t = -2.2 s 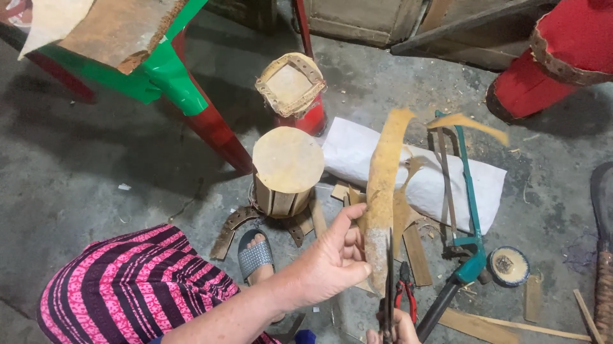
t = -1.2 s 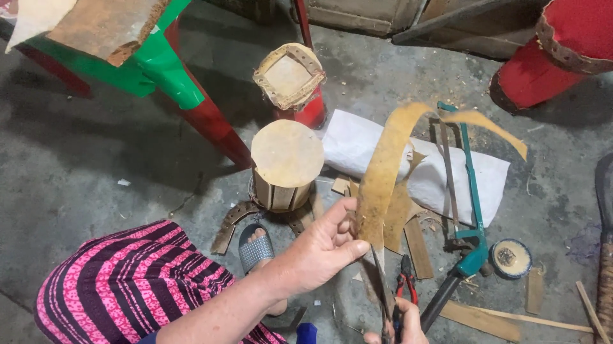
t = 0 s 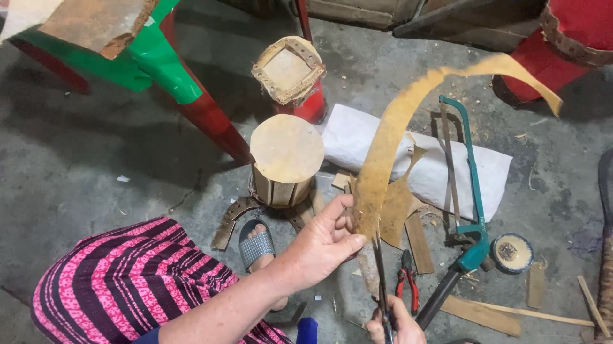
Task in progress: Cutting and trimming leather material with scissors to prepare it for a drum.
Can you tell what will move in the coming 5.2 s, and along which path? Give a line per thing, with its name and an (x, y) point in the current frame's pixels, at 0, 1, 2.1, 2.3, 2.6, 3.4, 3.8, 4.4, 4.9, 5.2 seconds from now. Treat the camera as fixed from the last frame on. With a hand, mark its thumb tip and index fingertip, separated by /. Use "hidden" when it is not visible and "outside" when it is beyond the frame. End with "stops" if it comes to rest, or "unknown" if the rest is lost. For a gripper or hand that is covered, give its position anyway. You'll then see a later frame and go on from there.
long curved tan leather strip: (380, 158) (379, 172) (376, 161) (373, 171) (377, 182) (373, 163) (369, 175) (373, 175) (373, 161) (373, 177)
large black scissors: (383, 291) (389, 303) (390, 309) (389, 306) (387, 301) (393, 303) (393, 303) (393, 296) (390, 299) (388, 296)
left hand: (365, 241)/(371, 211) (370, 251)/(370, 225) (371, 251)/(368, 227) (366, 249)/(367, 219) (366, 249)/(367, 217) (374, 257)/(372, 231) (372, 257)/(373, 222) (372, 264)/(372, 236) (370, 256)/(371, 227) (363, 251)/(367, 225)
right hand: (366, 313)/(375, 307) (368, 314)/(388, 304) (365, 319)/(381, 300) (366, 323)/(387, 294) (369, 331)/(381, 300) (379, 329)/(395, 314) (374, 318)/(389, 308) (387, 321)/(396, 307) (367, 324)/(390, 290) (361, 327)/(392, 297)

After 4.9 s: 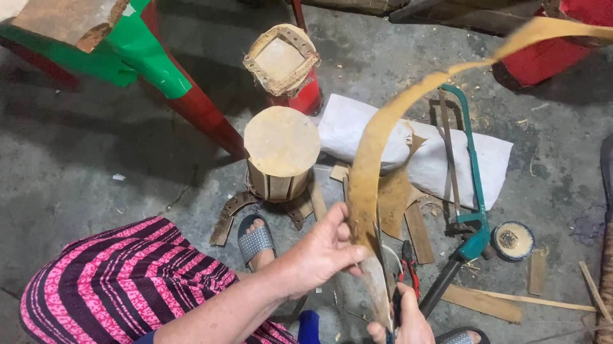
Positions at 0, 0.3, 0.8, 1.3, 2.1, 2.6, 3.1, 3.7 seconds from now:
long curved tan leather strip: (369, 153) (369, 169) (361, 152) (362, 157) (367, 163) (372, 163) (374, 167) (368, 168)
left hand: (367, 251)/(368, 220) (360, 245)/(364, 219) (363, 247)/(366, 210) (368, 246)/(369, 210) (371, 257)/(372, 225) (371, 264)/(377, 223) (369, 259)/(374, 228) (362, 261)/(373, 226)
right hand: (367, 318)/(390, 283) (361, 320)/(392, 289) (365, 320)/(390, 311) (366, 316)/(394, 308) (366, 319)/(397, 313) (367, 319)/(400, 293) (363, 315)/(395, 294) (364, 305)/(393, 296)

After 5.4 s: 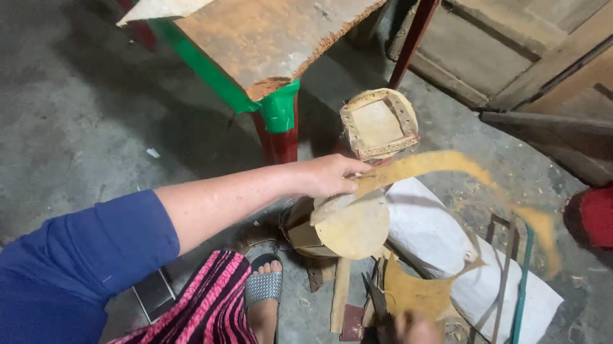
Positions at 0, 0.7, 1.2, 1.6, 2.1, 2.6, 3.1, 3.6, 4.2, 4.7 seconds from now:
long curved tan leather strip: (421, 163) (435, 186) (412, 193) (405, 193) (400, 195) (395, 195) (395, 195) (406, 208) stops
left hand: (357, 186)/(378, 174) (361, 170)/(376, 163) (381, 180)/(387, 178) (377, 174)/(367, 179) (327, 173)/(327, 177) (331, 178)/(335, 175) (338, 182)/(350, 182) (337, 188)/(354, 190) (342, 191)/(337, 194) (350, 201)/(361, 195)

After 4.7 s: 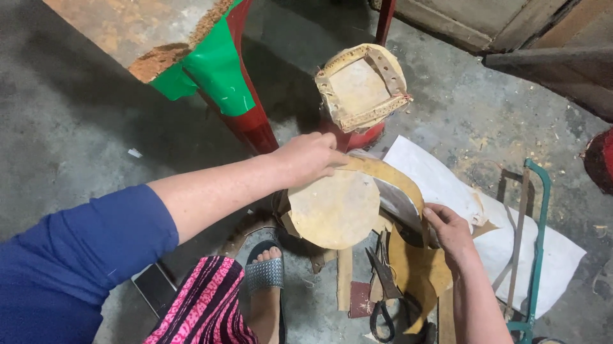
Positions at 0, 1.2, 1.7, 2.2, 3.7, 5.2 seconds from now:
large black scissors: (390, 287) (390, 287) (390, 287) (390, 285) (405, 309) (395, 225)
left hand: (332, 174)/(343, 166) (330, 158)/(350, 158) (330, 157)/(350, 154) (327, 167)/(351, 160) (327, 164)/(345, 158) (326, 170)/(342, 167)
right hand: (425, 209)/(427, 206) (441, 209)/(439, 206) (409, 259)/(413, 252) (378, 313)/(391, 308) outside/(410, 322) (392, 249)/(397, 243)

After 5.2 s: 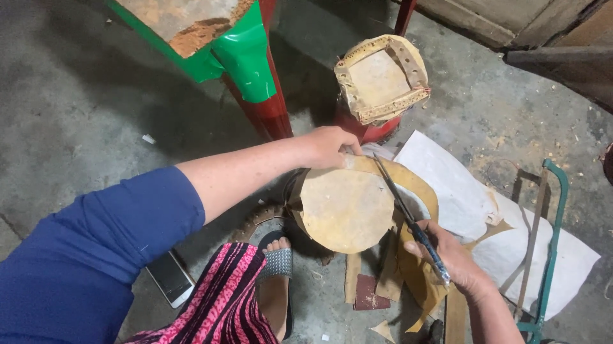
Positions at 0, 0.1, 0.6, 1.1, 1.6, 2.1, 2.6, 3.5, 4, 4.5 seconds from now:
long curved tan leather strip: (412, 182) (412, 182) (408, 184) (408, 182) (408, 180) (410, 188) (410, 189) (397, 188) (443, 209) (549, 336)
large black scissors: (410, 220) (411, 221) (407, 222) (405, 221) (412, 231) (405, 223) (403, 221) (404, 220) (437, 264) outside
left hand: (343, 161)/(359, 159) (343, 161)/(359, 160) (342, 164)/(358, 160) (343, 163)/(358, 160) (349, 156)/(357, 156) (347, 165)/(359, 162) (348, 165)/(359, 164) (351, 163)/(362, 164) (376, 178)/(390, 165) (452, 242)/(469, 182)
right hand: (406, 243)/(410, 238) (405, 245)/(413, 242) (405, 249)/(410, 246) (401, 240)/(401, 240) (415, 241)/(414, 264) (407, 239)/(405, 228) (400, 240)/(404, 236) (394, 240)/(416, 233) (439, 302)/(405, 277) outside/(413, 330)

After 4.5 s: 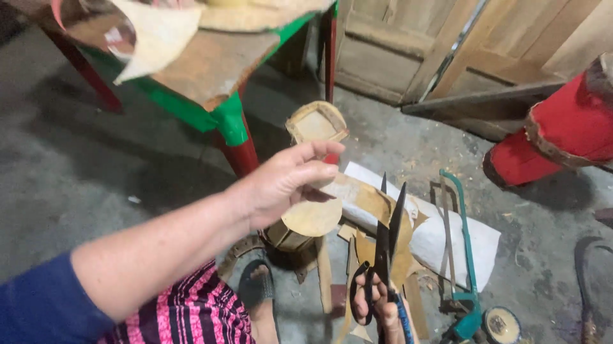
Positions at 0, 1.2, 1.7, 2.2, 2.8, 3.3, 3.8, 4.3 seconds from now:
long curved tan leather strip: (385, 210) (393, 224) (389, 227) stops
large black scissors: (383, 260) (380, 264) (378, 270) (373, 266) (376, 268) (371, 264) (374, 263) (370, 266)
left hand: (333, 173)/(341, 152) (384, 213)/(392, 235) (381, 219)/(386, 244) (375, 215)/(381, 238) (372, 212)/(379, 235) (368, 204)/(373, 232) (365, 203)/(372, 226) (364, 204)/(370, 233)
right hand: (389, 299)/(357, 278) (389, 311)/(354, 275) (378, 297)/(356, 298) (391, 299)/(346, 274) (385, 304)/(354, 299) (387, 311)/(345, 282) (385, 307)/(348, 306) (374, 301)/(346, 301)

